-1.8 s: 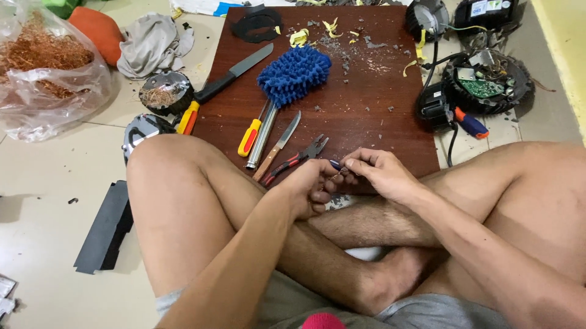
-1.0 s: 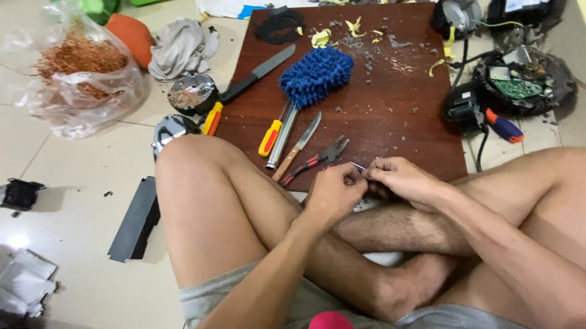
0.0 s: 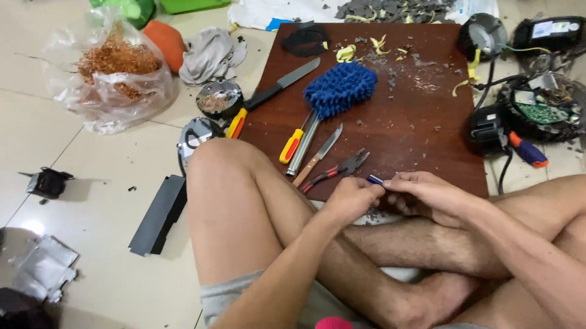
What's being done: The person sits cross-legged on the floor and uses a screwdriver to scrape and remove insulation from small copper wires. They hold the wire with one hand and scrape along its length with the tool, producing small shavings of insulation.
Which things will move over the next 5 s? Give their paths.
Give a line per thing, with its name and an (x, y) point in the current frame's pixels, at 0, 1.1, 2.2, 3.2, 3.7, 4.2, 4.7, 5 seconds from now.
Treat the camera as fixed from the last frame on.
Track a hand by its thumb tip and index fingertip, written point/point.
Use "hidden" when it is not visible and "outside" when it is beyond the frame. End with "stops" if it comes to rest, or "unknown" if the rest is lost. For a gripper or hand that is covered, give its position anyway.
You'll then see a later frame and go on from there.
left hand: (382, 192)/(378, 199) (384, 185)/(380, 195) (377, 194)/(378, 193) (372, 193)/(374, 192) (370, 192)/(373, 192) (372, 190)/(375, 187) (381, 194)/(380, 181) (375, 188)/(377, 188)

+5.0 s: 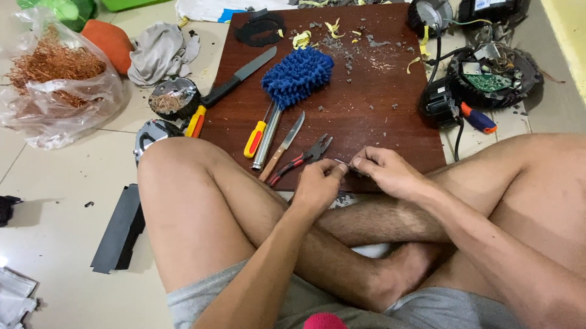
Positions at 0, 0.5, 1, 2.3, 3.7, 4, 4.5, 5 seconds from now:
left hand: (342, 172)/(344, 172) (340, 175)/(344, 180) (341, 177)/(338, 182) (342, 179)/(346, 181) (346, 180)/(348, 184) (340, 179)/(344, 175) stops
right hand: (356, 166)/(354, 171) (356, 172)/(355, 171) (351, 182)/(356, 179) (350, 173)/(350, 172) (352, 160)/(348, 167) (350, 175)/(355, 182) (345, 184)/(349, 182) (356, 177)/(355, 185)

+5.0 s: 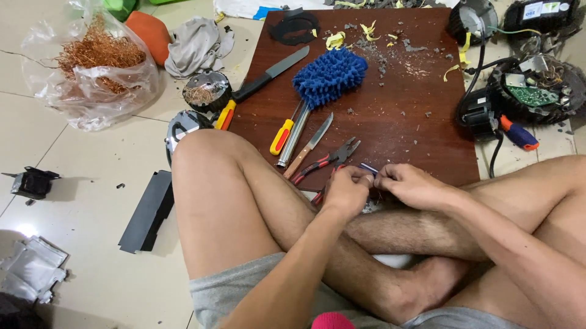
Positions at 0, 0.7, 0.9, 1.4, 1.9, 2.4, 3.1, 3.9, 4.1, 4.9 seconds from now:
left hand: (368, 180)/(369, 177) (366, 179)/(369, 183) (361, 178)/(364, 185) (367, 168)/(377, 177) (379, 179)/(377, 177) (375, 176)/(376, 171) (377, 171)/(374, 179) (376, 179)/(376, 176) (368, 174)/(373, 170) (370, 171)/(370, 167)
right hand: (382, 182)/(380, 190) (373, 183)/(377, 186) (375, 184)/(375, 190) (383, 169)/(384, 172) (389, 166)/(385, 167) (385, 163)/(384, 168) (384, 166)/(382, 175) (380, 160)/(381, 171) (379, 163)/(380, 172) (384, 163)/(389, 173)

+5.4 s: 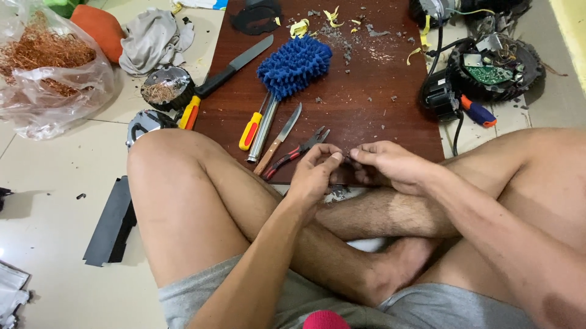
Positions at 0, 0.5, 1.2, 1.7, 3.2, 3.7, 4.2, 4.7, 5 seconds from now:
left hand: (337, 157)/(339, 154) (353, 166)/(350, 168) (345, 175)/(344, 159) (345, 166)/(345, 165) (351, 164)/(333, 168) (341, 179)/(342, 177) (343, 176)/(343, 174) (342, 177)/(341, 175) (335, 177)/(334, 173)
right hand: (354, 152)/(352, 162) (361, 146)/(358, 153) (354, 156)/(360, 171) (352, 157)/(359, 172) (356, 163)/(360, 174) (353, 169)/(351, 174) (351, 170)/(346, 161) (351, 170)/(355, 166) (353, 161)/(356, 175)

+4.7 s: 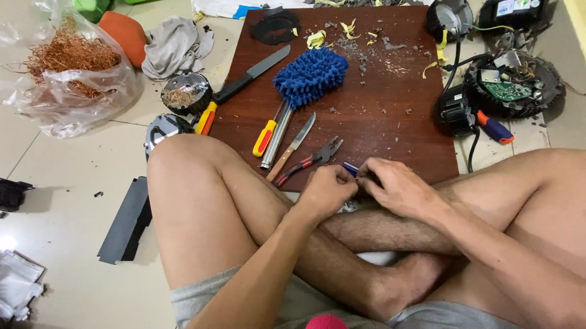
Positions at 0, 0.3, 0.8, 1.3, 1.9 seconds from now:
right hand: (363, 182)/(366, 179) (365, 174)/(367, 187) (358, 191)/(352, 171) (363, 176)/(371, 187) (356, 170)/(363, 181)

